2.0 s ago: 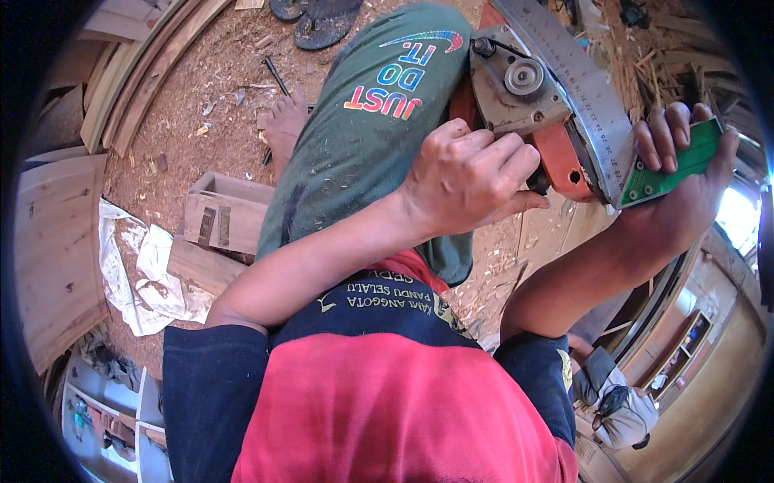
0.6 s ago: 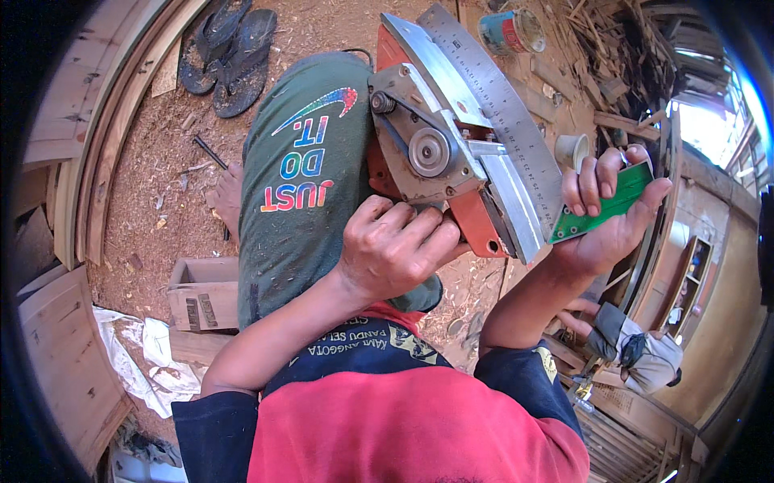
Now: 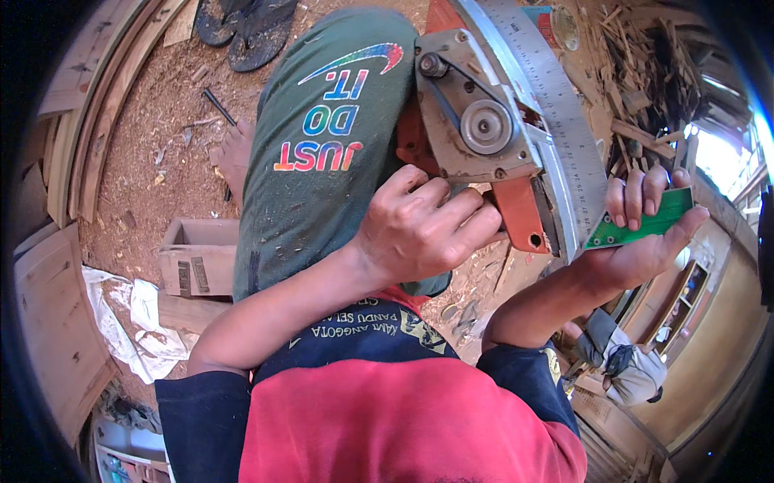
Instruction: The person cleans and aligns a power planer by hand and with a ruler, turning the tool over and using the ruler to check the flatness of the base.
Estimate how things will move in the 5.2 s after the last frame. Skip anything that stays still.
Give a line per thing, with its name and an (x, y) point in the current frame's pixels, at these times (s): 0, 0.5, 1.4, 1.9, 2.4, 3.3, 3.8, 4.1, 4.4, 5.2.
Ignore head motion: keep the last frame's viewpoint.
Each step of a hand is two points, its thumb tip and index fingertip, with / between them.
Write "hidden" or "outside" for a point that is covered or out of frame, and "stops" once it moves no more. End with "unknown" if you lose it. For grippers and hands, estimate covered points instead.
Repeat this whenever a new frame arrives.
orange and silver power planer: (498, 121) (498, 125) (492, 113) (492, 113) (486, 126) (479, 128) (476, 125) (481, 130) stops
left hand: (482, 225)/(462, 218) (486, 221)/(462, 220) (515, 214)/(544, 193) (522, 219)/(544, 192) (477, 252)/(487, 237) (464, 204)/(499, 220) (455, 197)/(493, 221) (463, 200)/(495, 226) stops
right hand: (704, 221)/(680, 177) (704, 210)/(674, 175) (704, 214)/(676, 178) (706, 214)/(683, 172) (703, 220)/(677, 176) (696, 225)/(677, 181) (693, 229)/(672, 182) stops

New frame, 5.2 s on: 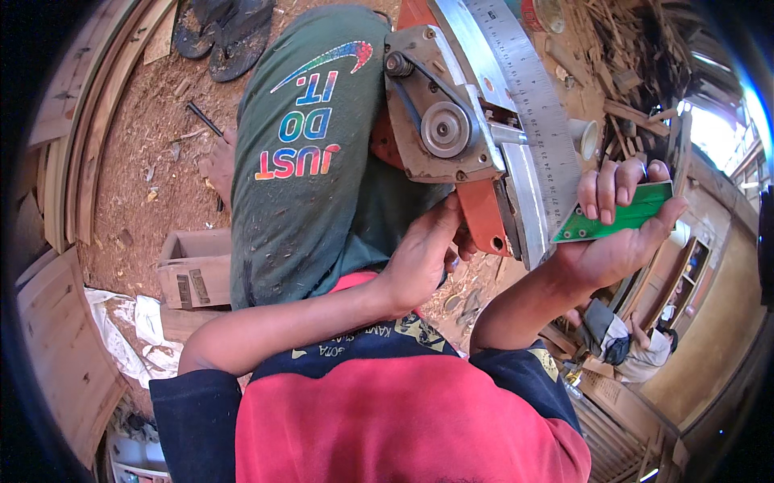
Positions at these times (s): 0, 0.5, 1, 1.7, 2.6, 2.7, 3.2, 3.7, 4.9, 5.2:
orange and silver power planer: (462, 128) (459, 128) (451, 125) (459, 125) (461, 125) (461, 124) (464, 126) (464, 128) (437, 118) (413, 117)
steel try square ruler with green handle: (548, 130) (581, 142) (534, 138) (533, 136) (546, 121) (545, 121) (544, 121) (555, 124) (613, 207) (606, 214)
left hand: (447, 193)/(484, 217) (445, 196)/(480, 223) (446, 197)/(479, 227) (455, 196)/(485, 221) (477, 200)/(491, 226) (475, 199)/(491, 226) (472, 201)/(481, 233) (464, 210)/(467, 228) (532, 243)/(550, 162) (516, 242)/(538, 182)
right hand: (686, 212)/(664, 166) (707, 264)/(697, 207) (712, 258)/(697, 196) (707, 248)/(688, 185) (704, 238)/(680, 192) (705, 240)/(682, 190) (705, 247)/(684, 193) (707, 246)/(686, 202) (638, 308)/(641, 289) (626, 306)/(632, 288)

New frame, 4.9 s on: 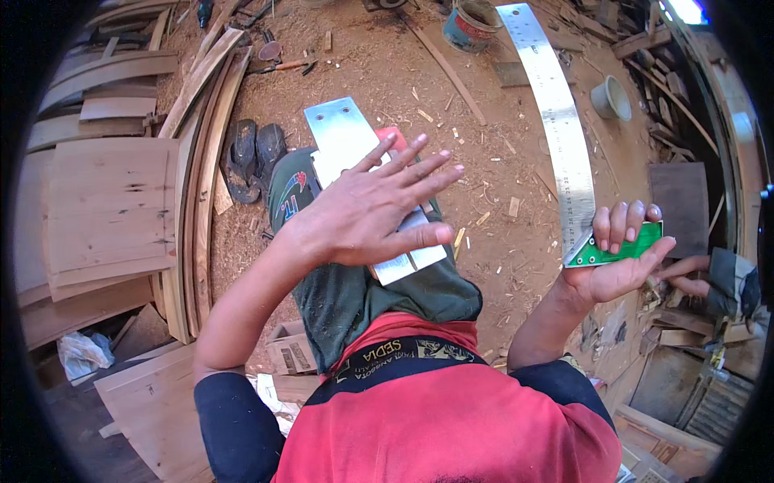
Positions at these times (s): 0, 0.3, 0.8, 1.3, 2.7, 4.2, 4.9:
orange and silver power planer: (369, 187) (366, 193) (363, 210) (363, 210) (377, 209) (398, 198) (396, 192)
steel try square ruler with green handle: (566, 151) (570, 163) (586, 181) (492, 167) (461, 167) (454, 164) (461, 144)
left hand: (447, 239)/(454, 163) (477, 244)/(491, 180) (447, 59)/(445, 35) (315, 276)/(291, 237) (369, 288)/(314, 240) (412, 257)/(348, 207) (414, 255)/(359, 205)
right hand: (676, 240)/(657, 215) (668, 247)/(652, 221) (665, 267)/(654, 241) (616, 241)/(583, 204) (603, 215)/(572, 189) (572, 169)/(539, 140) (576, 166)/(544, 138)

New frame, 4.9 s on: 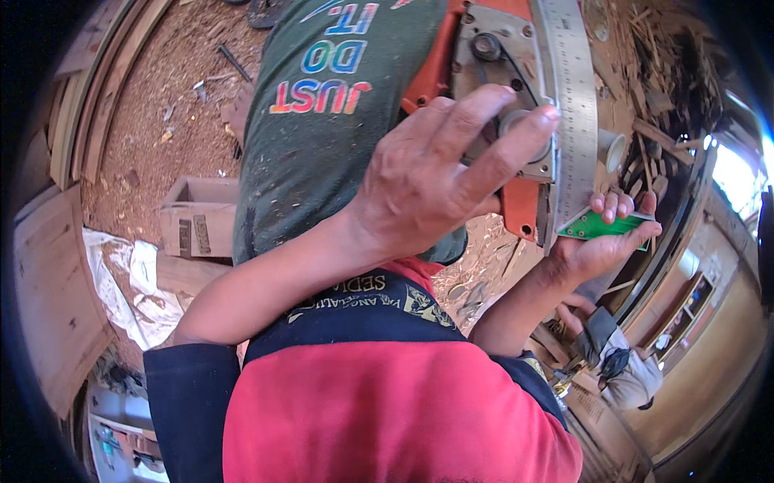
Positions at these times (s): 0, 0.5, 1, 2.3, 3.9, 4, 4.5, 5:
steel try square ruler with green handle: (578, 121) (581, 118) (574, 118) hidden (453, 113) (461, 109) (454, 118) (456, 114)
small metal planer blade: hidden hidden hidden hidden (245, 45) (283, 19) outside outside
left hand: (481, 191)/(539, 114) (481, 191)/(543, 118) (476, 194)/(538, 119) (166, 181)/(147, 161) (233, 112)/(180, 38) (286, 61)/outside (344, 32)/outside outside
right hand: (660, 239)/(649, 194) (661, 239)/(648, 195) (659, 244)/(648, 197) (475, 162)/(470, 160) (458, 138)/(470, 136) (457, 137)/(469, 135) (455, 151)/(466, 150) (443, 145)/(454, 142)

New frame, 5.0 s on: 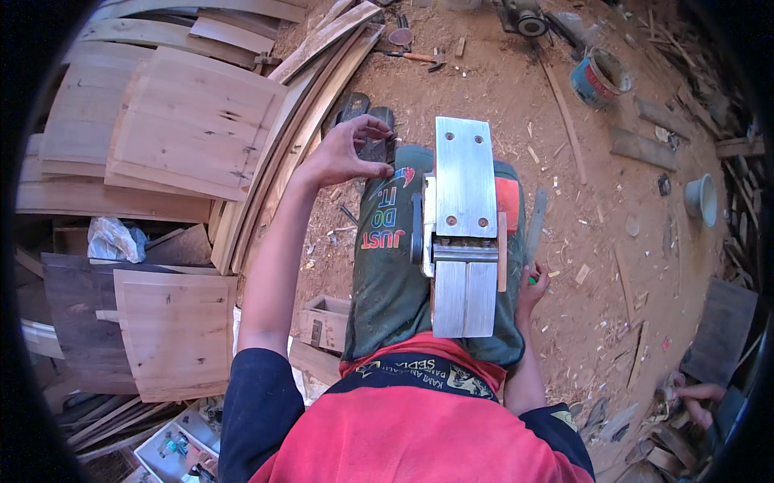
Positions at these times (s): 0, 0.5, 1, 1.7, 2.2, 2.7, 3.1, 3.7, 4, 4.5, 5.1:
small metal planer blade: (391, 152) (358, 126) (393, 178) (360, 173) (330, 170) (430, 267) (453, 271) (482, 276) (463, 271) (540, 234) (449, 249)
left hand: (390, 175)/(387, 132) (341, 124)/(364, 115) (387, 204)/(381, 171) (381, 154)/(376, 130) (286, 182)/(346, 157) (379, 283)/(418, 210) (447, 257)/(446, 238) (447, 261)/(452, 255) (441, 269)/(442, 262) (378, 237)/(373, 218) (411, 272)/(418, 247)
right hand: (528, 267)/(539, 262) (529, 275)/(539, 270) (524, 274)/(534, 269) (514, 306)/(505, 298) (533, 252)/(545, 235) (438, 275)/(433, 243) (461, 265)/(460, 250) (472, 291)/(498, 232) (469, 295)/(471, 262) (537, 253)/(543, 234) (473, 268)/(462, 255)

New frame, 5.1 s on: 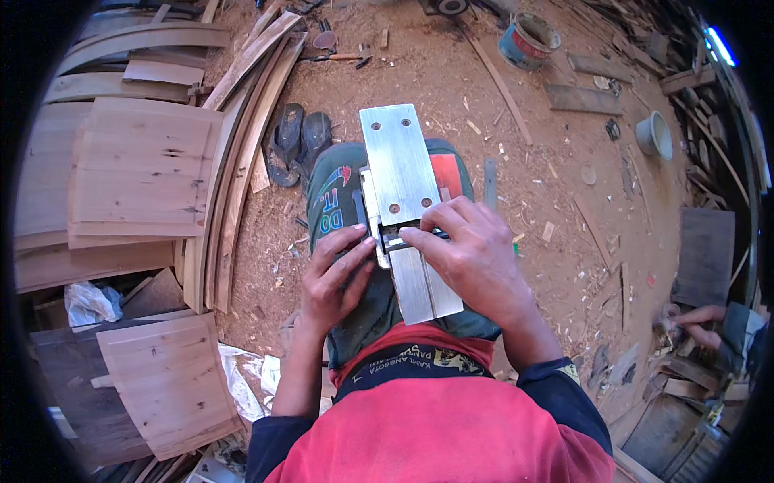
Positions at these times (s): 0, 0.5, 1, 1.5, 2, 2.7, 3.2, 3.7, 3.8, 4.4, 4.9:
small metal planer blade: (400, 234) (397, 236) (398, 237) (394, 242) (393, 244) (416, 241) (410, 240) stops
left hand: (371, 266)/(370, 239) (368, 261)/(371, 236) (368, 264)/(382, 235) (365, 267)/(382, 238) (364, 274)/(383, 242) (361, 270)/(388, 247) stops
right hand: (429, 247)/(415, 236) (429, 250)/(410, 231) (427, 249)/(417, 238) (423, 252)/(416, 243) (424, 254)/(408, 237) (455, 234)/(454, 223) (446, 243)/(443, 231) stops

